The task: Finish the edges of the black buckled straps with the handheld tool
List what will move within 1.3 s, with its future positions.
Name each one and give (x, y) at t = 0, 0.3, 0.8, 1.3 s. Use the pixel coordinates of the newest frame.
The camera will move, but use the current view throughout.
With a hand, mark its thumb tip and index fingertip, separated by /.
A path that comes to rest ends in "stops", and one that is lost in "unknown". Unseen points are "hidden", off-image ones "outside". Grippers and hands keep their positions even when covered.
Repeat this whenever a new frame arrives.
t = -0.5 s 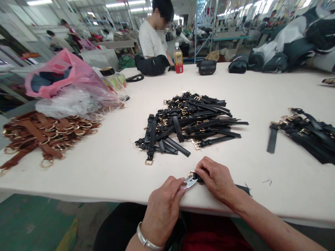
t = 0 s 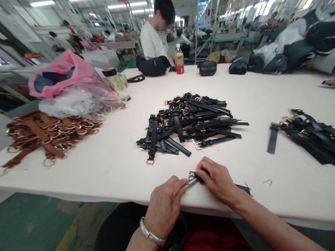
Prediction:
pink thread snips with teal ribbon: (188, 184) (190, 184) (180, 183) (194, 180)
left hand: (185, 185)/(192, 188) (185, 187)/(192, 188) (186, 186)/(183, 174) (199, 182)/(199, 185)
right hand: (198, 170)/(200, 176) (219, 169)/(224, 179) (216, 183)/(215, 180) (210, 186)/(209, 183)

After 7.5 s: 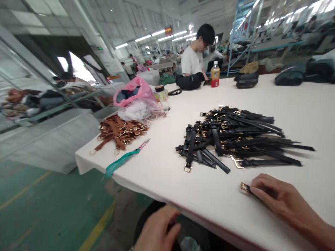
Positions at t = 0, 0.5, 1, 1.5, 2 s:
pink thread snips with teal ribbon: (141, 147) (160, 153) (185, 161) (239, 188) (239, 189)
black strap with gold buckle: (263, 197) (257, 193) stops
right hand: (250, 190)/(251, 194) (248, 186)/(250, 193) (247, 183)/(251, 189) stops

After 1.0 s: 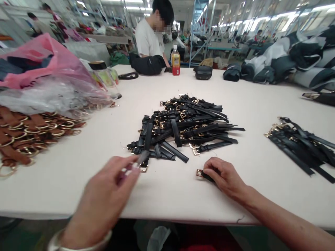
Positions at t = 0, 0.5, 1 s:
pink thread snips with teal ribbon: (135, 165) (197, 179) (198, 179)
left hand: (137, 167)/(139, 159) (194, 183)/(198, 177) (193, 182)/(199, 182)

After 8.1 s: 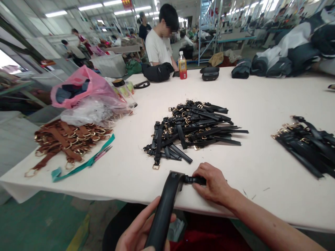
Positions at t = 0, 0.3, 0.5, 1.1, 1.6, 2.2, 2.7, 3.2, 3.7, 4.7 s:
black handheld heat tool: hidden hidden (158, 224) (151, 240) (158, 235) (167, 226) (169, 220) (160, 224) (163, 232) (157, 236)
right hand: (198, 184)/(194, 180) (191, 182)/(189, 180) (190, 181)/(190, 183) (186, 174)/(188, 177) (185, 172)/(186, 174) (186, 169)/(186, 172) (190, 172)/(189, 172) (196, 183)/(193, 180) (196, 183)/(194, 180) (200, 186)/(197, 181)

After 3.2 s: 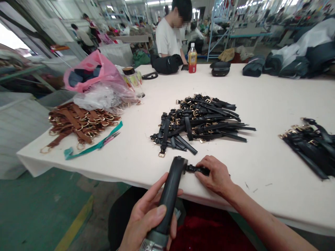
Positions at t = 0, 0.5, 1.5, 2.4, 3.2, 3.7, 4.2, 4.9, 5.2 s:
black strap with gold buckle: (202, 171) (202, 171) (205, 173) (204, 172) (206, 174) stops
black handheld heat tool: (168, 201) (171, 208) (165, 210) (167, 212) hidden hidden (194, 203) (192, 201) (192, 200)
left hand: (164, 202)/(167, 174) (167, 219)/(169, 185) (160, 215)/(162, 183) (161, 225)/(164, 189) unknown
right hand: (199, 173)/(197, 169) (200, 172)/(198, 170) (204, 175)/(200, 171) (203, 173)/(198, 173) (196, 169)/(197, 174) (197, 164)/(197, 169) (207, 173)/(202, 162) (203, 177)/(203, 175) (203, 178)/(203, 175)

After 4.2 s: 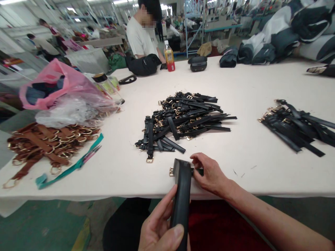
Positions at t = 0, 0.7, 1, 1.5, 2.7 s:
black strap with gold buckle: (197, 172) (195, 172) (195, 172) (195, 171) (190, 171)
black handheld heat tool: (181, 206) (180, 204) (179, 203) (179, 201) (154, 214)
right hand: (196, 170)/(190, 160) (193, 175)/(193, 173) (193, 176)/(193, 173) (193, 175)/(194, 173) (188, 177)/(189, 171)

